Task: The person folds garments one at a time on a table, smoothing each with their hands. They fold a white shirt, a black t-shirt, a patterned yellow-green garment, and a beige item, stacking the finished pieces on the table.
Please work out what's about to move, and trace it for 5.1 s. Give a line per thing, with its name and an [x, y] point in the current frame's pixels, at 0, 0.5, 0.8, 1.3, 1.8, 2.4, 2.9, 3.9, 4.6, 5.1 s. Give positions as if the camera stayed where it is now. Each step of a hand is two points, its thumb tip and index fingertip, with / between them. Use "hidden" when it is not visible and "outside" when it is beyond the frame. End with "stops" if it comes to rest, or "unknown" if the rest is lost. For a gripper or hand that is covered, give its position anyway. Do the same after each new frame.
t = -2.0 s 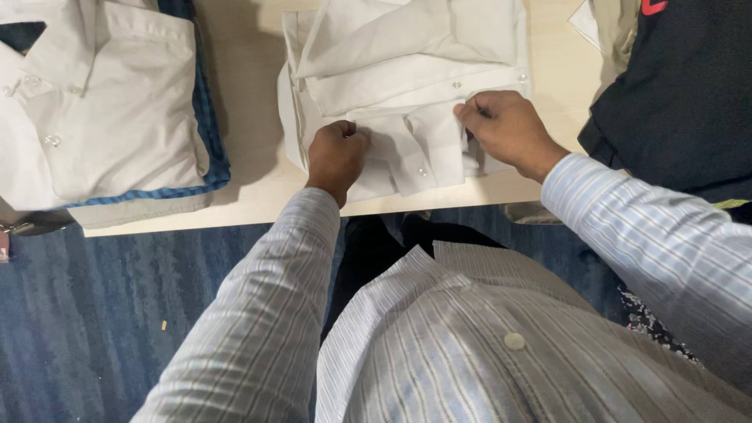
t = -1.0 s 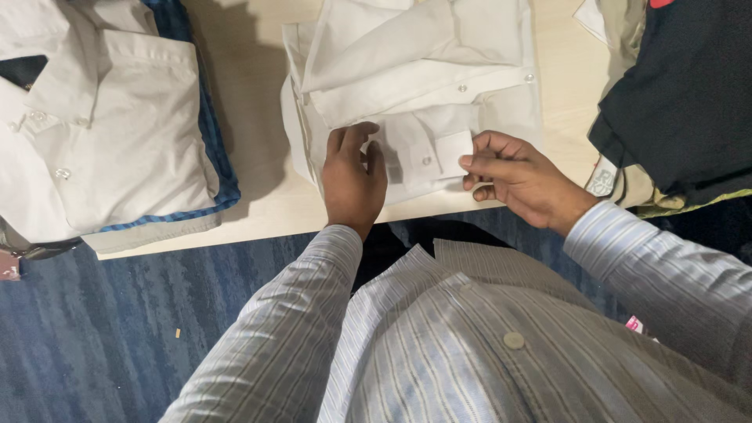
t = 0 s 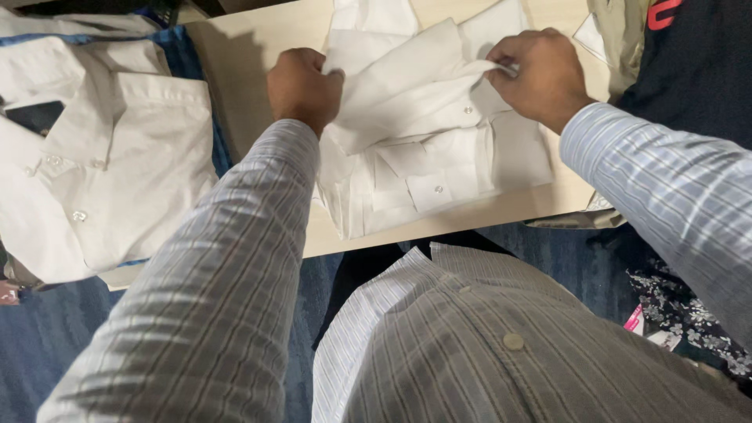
white long-sleeved shirt with grey label: [425, 118] [425, 105] [415, 128] [407, 122] [411, 120] [418, 128] [423, 135] [423, 122] [423, 120] [413, 118]
left hand: [346, 62]/[325, 52] outside [339, 212]/[352, 201] [358, 189]/[339, 184] [359, 186]/[342, 197] [422, 85]/[402, 88] [341, 159]/[334, 155] [299, 42]/[298, 65] [296, 149]/[296, 145] [332, 211]/[308, 199]
right hand: [473, 65]/[478, 47] [537, 50]/[538, 38] [504, 171]/[495, 154] [507, 135]/[530, 118] [521, 115]/[541, 95] [443, 50]/[424, 84] [516, 253]/[482, 220] [505, 8]/outside [546, 64]/[562, 65] [517, 147]/[539, 137]

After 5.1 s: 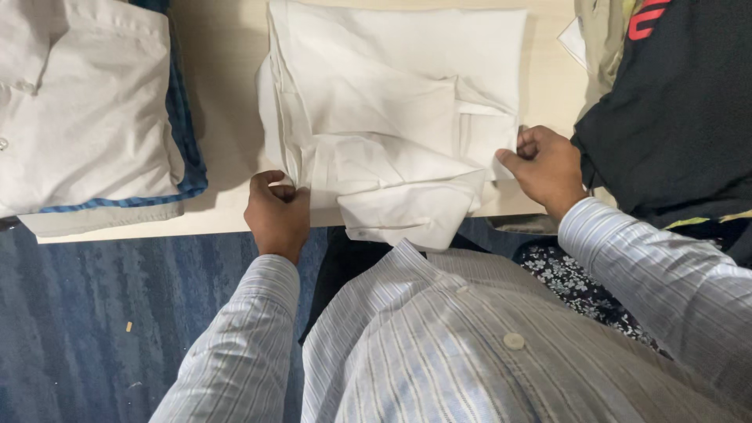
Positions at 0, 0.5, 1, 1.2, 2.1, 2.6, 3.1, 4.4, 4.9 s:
white long-sleeved shirt with grey label: [397, 108] [391, 109] [391, 113] [388, 110] [387, 122] [398, 121] [393, 114] stops
left hand: [303, 192]/[279, 177] [380, 204]/[388, 177] [368, 218]/[367, 171] [368, 185]/[356, 158] [351, 142]/[356, 130] [302, 125]/[291, 127] [370, 127]/[354, 128] [334, 46]/[334, 44] [376, 138]/[353, 129]
right hand: [495, 151]/[518, 143] [450, 192]/[465, 175] [449, 189]/[450, 195] [435, 107]/[431, 125] [412, 142]/[396, 102] [466, 64]/[461, 79] [404, 122]/[398, 135] [412, 84]/[402, 87] [421, 118]/[423, 110]

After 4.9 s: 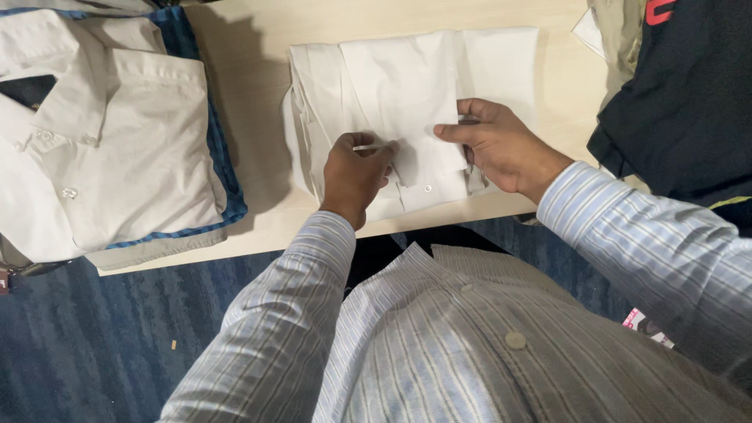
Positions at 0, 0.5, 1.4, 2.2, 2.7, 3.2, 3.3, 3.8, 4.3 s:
white long-sleeved shirt with grey label: [411, 120] [411, 118] [412, 125] [420, 125] [422, 124] [399, 126] [393, 127] [385, 125] [378, 84]
left hand: [396, 146]/[371, 140] [377, 171]/[386, 133] [376, 104]/[372, 120] [415, 142]/[396, 94] [434, 164]/[428, 113] [367, 96]/[389, 102] [342, 92]/[380, 96] [380, 148]/[369, 128] [277, 125]/[342, 91]
right hand: [438, 122]/[439, 113] [454, 158]/[435, 138] [444, 107]/[450, 113] [490, 115]/[530, 107] [474, 105]/[495, 68] [396, 116]/[410, 75] [384, 130]/[392, 95] [421, 139]/[441, 123] [366, 192]/[355, 134]

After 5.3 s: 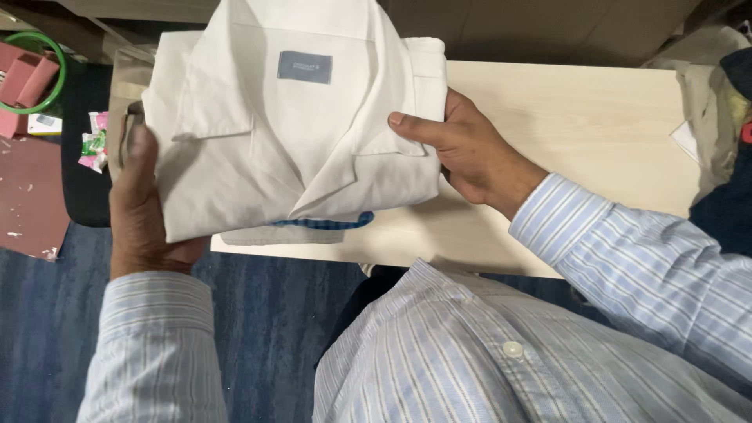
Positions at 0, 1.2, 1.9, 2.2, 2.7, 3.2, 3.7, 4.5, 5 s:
white long-sleeved shirt with grey label: [296, 123] [285, 120] [296, 129] [291, 121] [264, 128] stops
black t-shirt with red lettering: [731, 194] [731, 194] [731, 194] [731, 194] [731, 194] [731, 194] outside [470, 180] [462, 181]
left hand: [157, 135]/[190, 103] [310, 128]/[285, 81] [312, 139]/[286, 98] [301, 134]/[275, 91] [381, 147]/[378, 131] [504, 248]/[490, 229] [573, 221]/[548, 210] [427, 198]/[396, 183] [444, 213]/[401, 173]
right hand: [395, 118]/[386, 94] [309, 166]/[338, 93] [312, 172]/[335, 109] [303, 168]/[326, 99] [454, 182]/[452, 164] [670, 201]/[709, 180] outside [566, 211]/[597, 184] [508, 230]/[506, 230]

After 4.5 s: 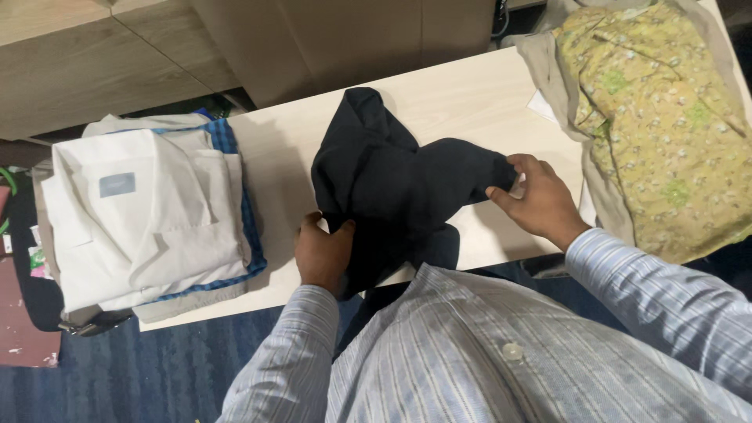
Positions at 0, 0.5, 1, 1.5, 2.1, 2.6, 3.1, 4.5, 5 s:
black t-shirt with red lettering: [394, 188] [384, 191] [392, 145] [416, 157] [417, 177] [418, 211] [429, 205] [400, 318] [392, 326]
left hand: [352, 218]/[325, 211] [375, 227]/[327, 200] [316, 107]/[311, 106] [338, 221]/[327, 212] [388, 228]/[365, 198] [392, 191]/[411, 160] [404, 206]/[387, 190] [398, 388]/[391, 372] [267, 270]/[264, 248]
right hand: [491, 192]/[513, 159] [443, 225]/[445, 225] [576, 64]/[566, 50] [551, 148]/[555, 171] [469, 219]/[487, 187] [472, 210]/[465, 206] [486, 201]/[483, 187] [493, 325]/[483, 311] [514, 242]/[512, 221]

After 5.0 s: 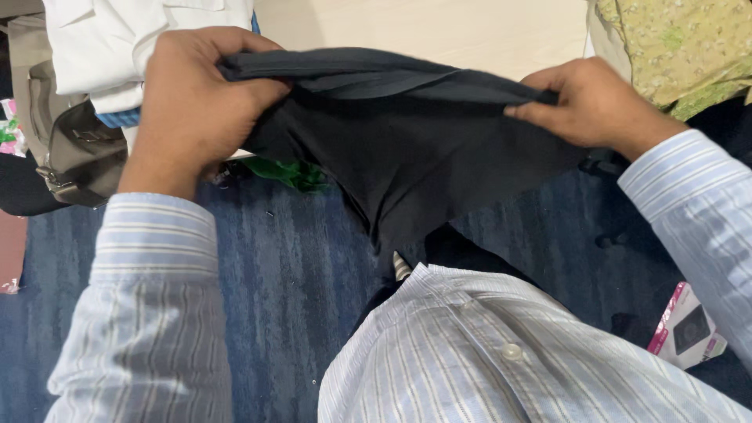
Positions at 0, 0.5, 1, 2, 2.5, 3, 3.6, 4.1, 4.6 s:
black t-shirt with red lettering: [405, 135] [380, 95] [406, 82] [500, 73] outside outside [431, 77] [441, 79] [427, 73]
left hand: [278, 81]/[275, 60] [202, 62]/[186, 53] [187, 1]/[176, 27] [357, 177]/[343, 158] unknown
right hand: [516, 115]/[514, 97] [625, 13]/[623, 11] outside outside outside unknown

